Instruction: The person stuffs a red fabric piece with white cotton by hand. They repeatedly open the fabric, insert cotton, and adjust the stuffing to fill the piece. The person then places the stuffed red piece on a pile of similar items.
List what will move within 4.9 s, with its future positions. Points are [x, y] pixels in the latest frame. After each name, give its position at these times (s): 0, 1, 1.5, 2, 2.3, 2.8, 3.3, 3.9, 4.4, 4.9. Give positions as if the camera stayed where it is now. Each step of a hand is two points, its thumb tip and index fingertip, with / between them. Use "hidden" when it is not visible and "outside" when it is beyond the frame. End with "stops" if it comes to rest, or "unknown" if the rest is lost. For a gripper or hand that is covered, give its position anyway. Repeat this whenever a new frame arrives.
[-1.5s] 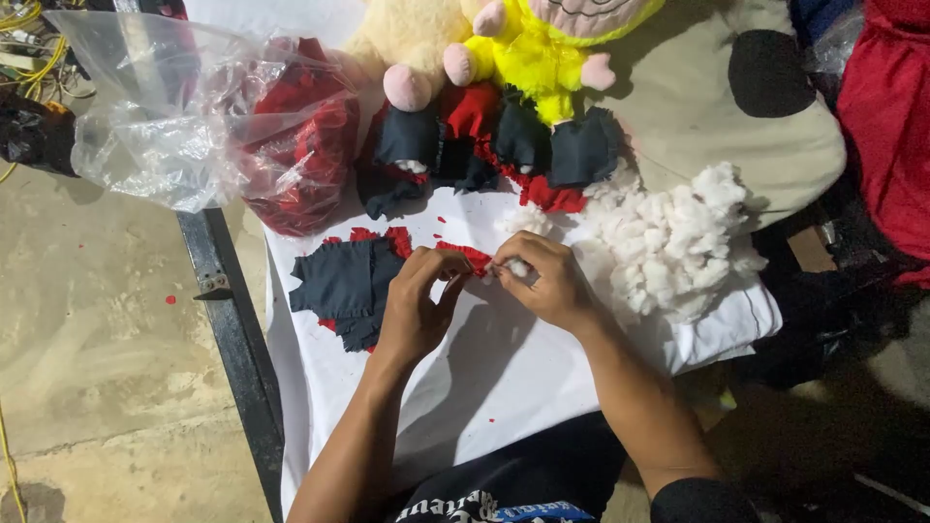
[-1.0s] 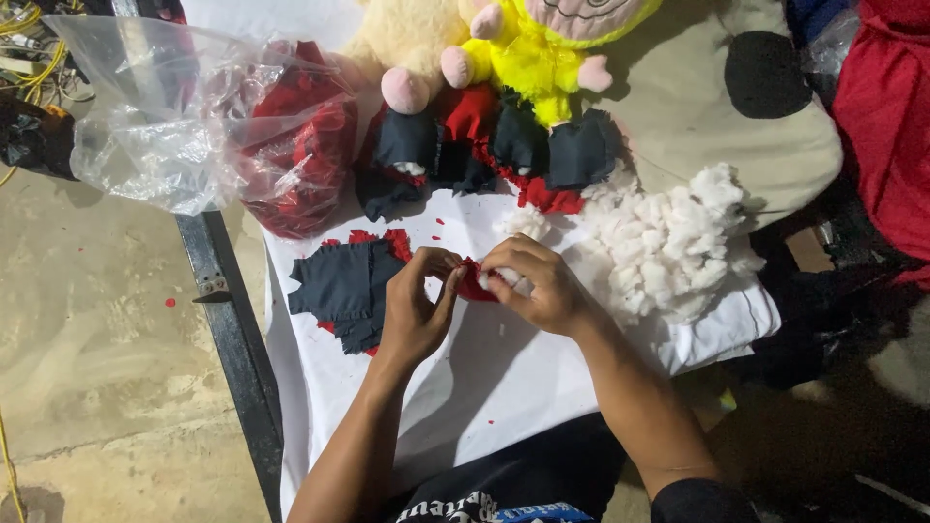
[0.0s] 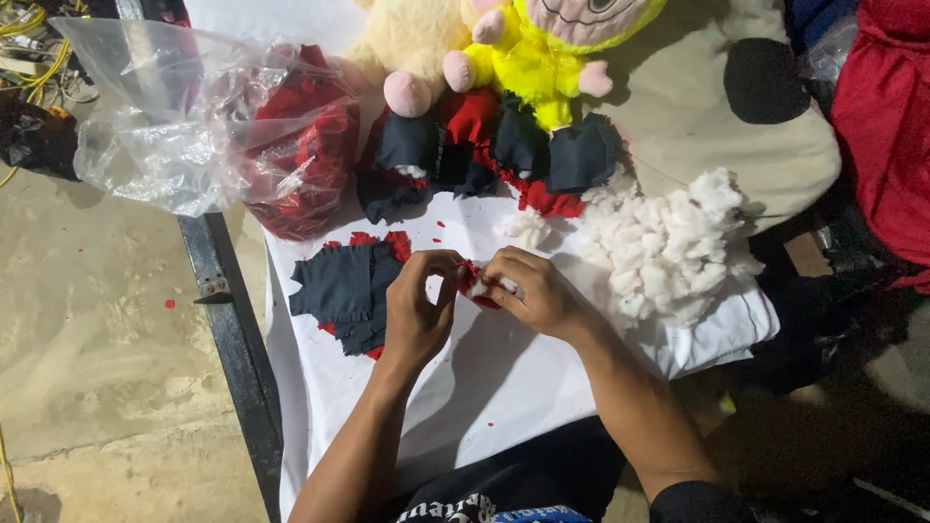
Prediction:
white cotton tuft: [496, 286] [495, 272] [502, 284] [515, 278] [512, 291] [504, 266] [516, 282] [514, 288] [520, 278] [508, 294]
left hand: [460, 268]/[458, 263] [462, 263]/[447, 265] [476, 275]/[476, 277] [476, 277]/[476, 279] [470, 275]/[470, 277] [469, 271]/[467, 272] [473, 274]/[471, 277] stops
right hand: [484, 285]/[482, 282] [491, 270]/[483, 273] [476, 285]/[486, 281] [490, 276]/[487, 278] [489, 280]/[476, 286] [494, 274]/[518, 243] [485, 282]/[483, 270] [481, 285]/[482, 283] [493, 267]/[492, 259] [467, 301]/[480, 284]

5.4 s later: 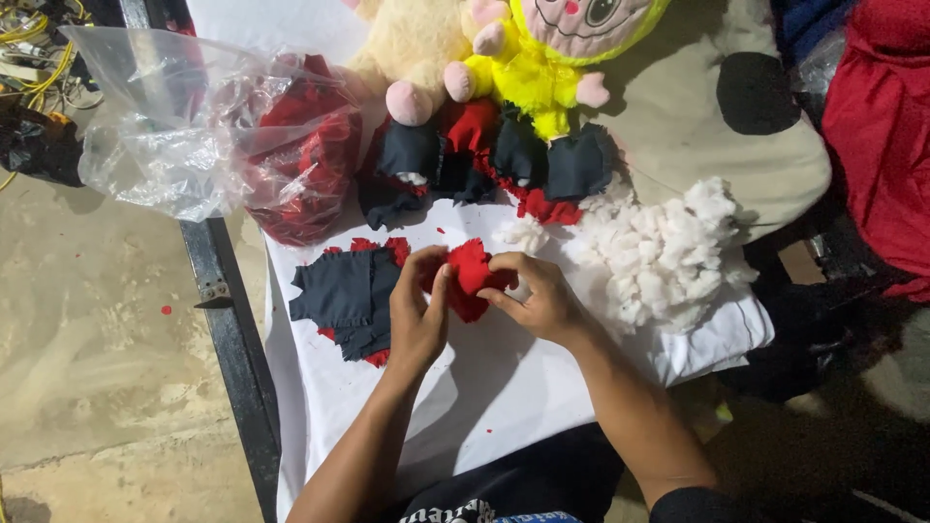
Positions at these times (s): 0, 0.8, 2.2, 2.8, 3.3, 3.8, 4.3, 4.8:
red fabric piece: [469, 279] [485, 302] [489, 260] [480, 260] [478, 259] [473, 265] [478, 276] [479, 279]
left hand: [450, 266]/[448, 248] [475, 281]/[473, 280] [471, 281]/[468, 254] [446, 279]/[454, 234] [460, 279]/[457, 240] [449, 288]/[454, 240] [470, 292]/[462, 260] [466, 293]/[459, 256]
right hand: [479, 289]/[483, 268] [492, 329]/[514, 335] [481, 288]/[498, 298] [486, 282]/[504, 299] [483, 290]/[502, 304] [485, 289]/[502, 311] [481, 303]/[509, 311] [481, 295]/[514, 308]

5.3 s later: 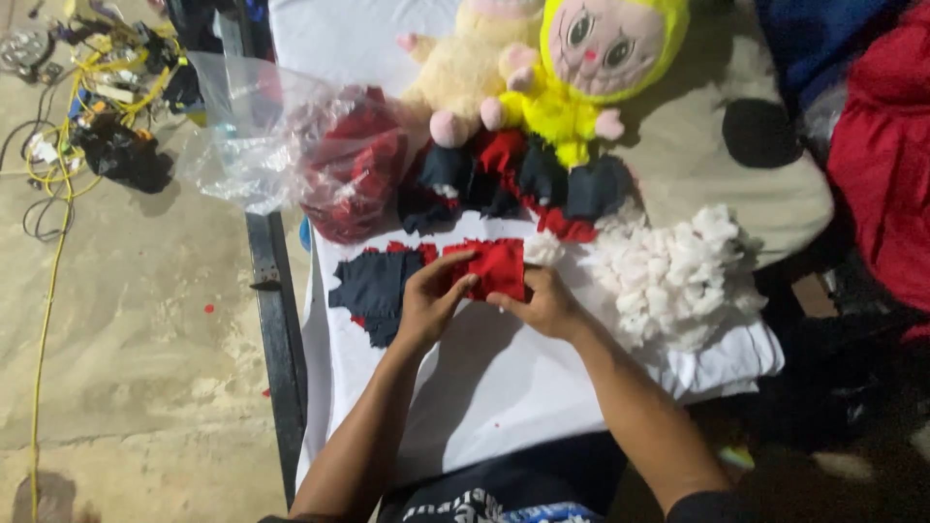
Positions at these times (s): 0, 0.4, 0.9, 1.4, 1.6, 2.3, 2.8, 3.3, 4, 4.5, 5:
left hand: [480, 282]/[476, 254] [484, 290]/[480, 252] [471, 287]/[469, 247] [469, 285]/[469, 248] [465, 283]/[467, 248] [493, 297]/[480, 285] [475, 288]/[470, 287] [495, 295]/[481, 280] [477, 306]/[484, 298] [498, 303]/[487, 293] [489, 294]/[483, 297]
right hand: [489, 298]/[517, 306] [491, 294]/[519, 312] [488, 302]/[512, 315] [478, 298]/[501, 306] [485, 298]/[507, 313] [497, 318]/[500, 317] [496, 316]/[486, 295] [500, 324]/[490, 290] [499, 299]/[513, 261] [496, 280]/[501, 265] [493, 286]/[500, 262]

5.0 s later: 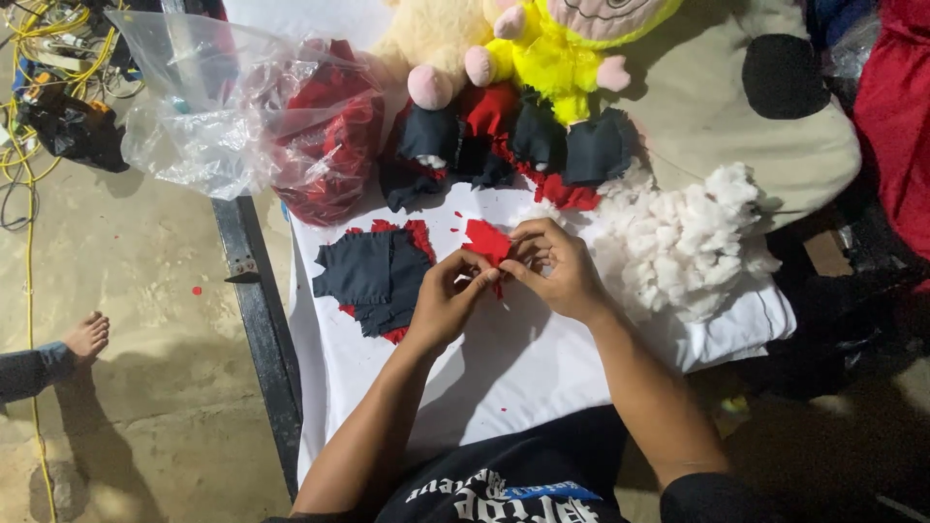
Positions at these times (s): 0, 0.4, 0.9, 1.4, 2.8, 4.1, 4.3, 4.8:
white cotton tuft: hidden hidden [523, 284] [527, 275] hidden [547, 246] [535, 252] hidden
left hand: [502, 273]/[495, 275] [471, 257]/[466, 261] [475, 265]/[472, 262] [479, 272]/[493, 258] [491, 271]/[490, 251] stops
right hand: [506, 263]/[513, 235] [511, 269]/[529, 238] [522, 283]/[532, 279] [527, 271]/[530, 273] [529, 274]/[531, 277] [549, 259]/[532, 232] [524, 254]/[533, 237] [492, 274]/[491, 271]

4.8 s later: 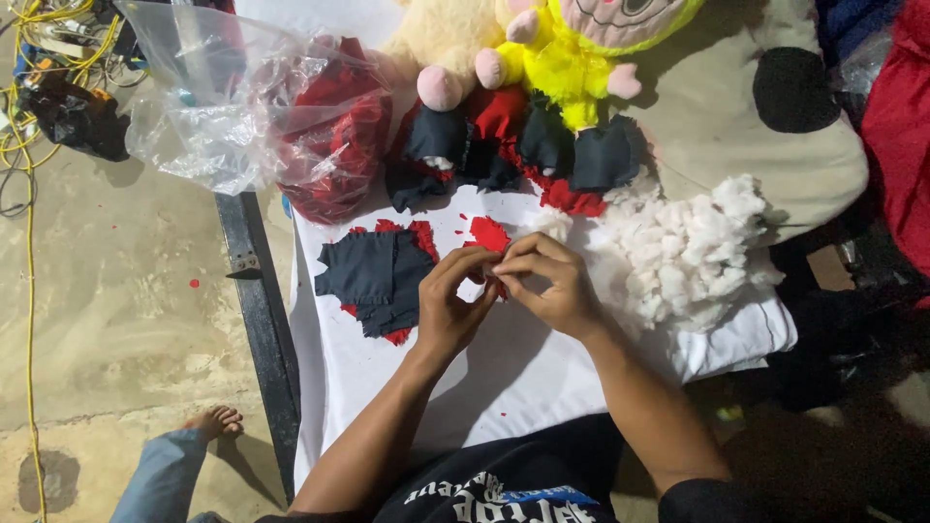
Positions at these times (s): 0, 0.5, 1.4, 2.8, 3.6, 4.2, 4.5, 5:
red fabric piece: [488, 245] [496, 245] [493, 240] [483, 260] [485, 269] [484, 272] [488, 283] [495, 300]
white cotton tuft: hidden hidden hidden [535, 265] [522, 266] [511, 267] hidden hidden
left hand: [500, 276]/[499, 253] [508, 281]/[514, 254] [502, 280]/[500, 244] [509, 282]/[500, 252] [492, 274]/[470, 230] [480, 258]/[482, 257] [485, 262]/[488, 261] [502, 278]/[505, 274]
right hand: [499, 274]/[498, 270] [512, 272]/[516, 257] [503, 272]/[500, 266] [513, 262]/[523, 254] [495, 289]/[490, 271] [500, 279]/[506, 262] [494, 302]/[505, 295] [505, 320]/[533, 332]

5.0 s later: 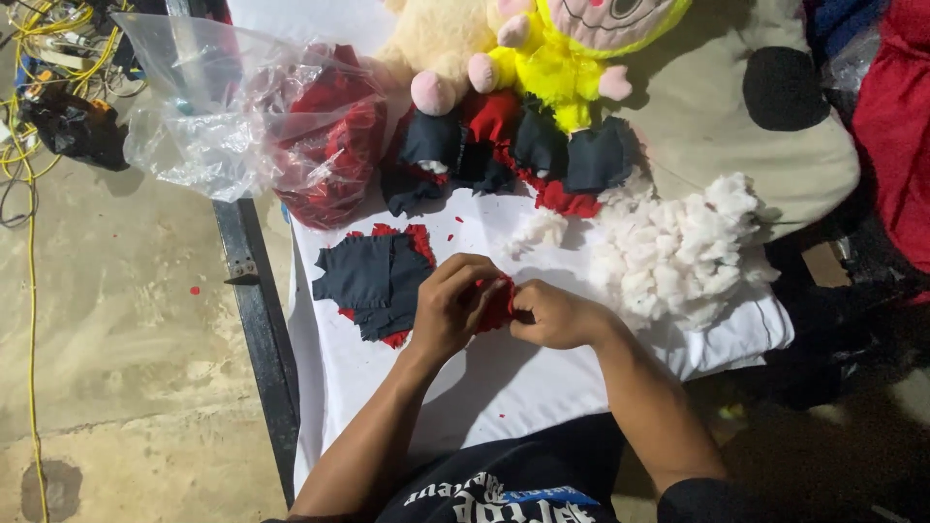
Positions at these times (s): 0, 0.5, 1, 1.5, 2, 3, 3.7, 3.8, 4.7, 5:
red fabric piece: [493, 302] [489, 294] [494, 291] [499, 313] [496, 311] [501, 257] [493, 249] [487, 244] [460, 246] [456, 250]
left hand: [499, 280]/[502, 276] [481, 269]/[483, 265] [484, 266]/[485, 264] [506, 284]/[508, 285] [500, 282]/[499, 280] [501, 280]/[499, 246] [491, 270]/[491, 237] [483, 267]/[479, 235] [450, 268]/[449, 246] [448, 273]/[449, 246]
right hand: [503, 322]/[530, 334] [488, 320]/[502, 299] [485, 315]/[512, 321] [500, 334]/[537, 347] [491, 340]/[524, 340] [502, 282]/[510, 296] [502, 278]/[521, 296] [513, 271]/[524, 279] [524, 261]/[508, 227] [515, 263]/[504, 256]

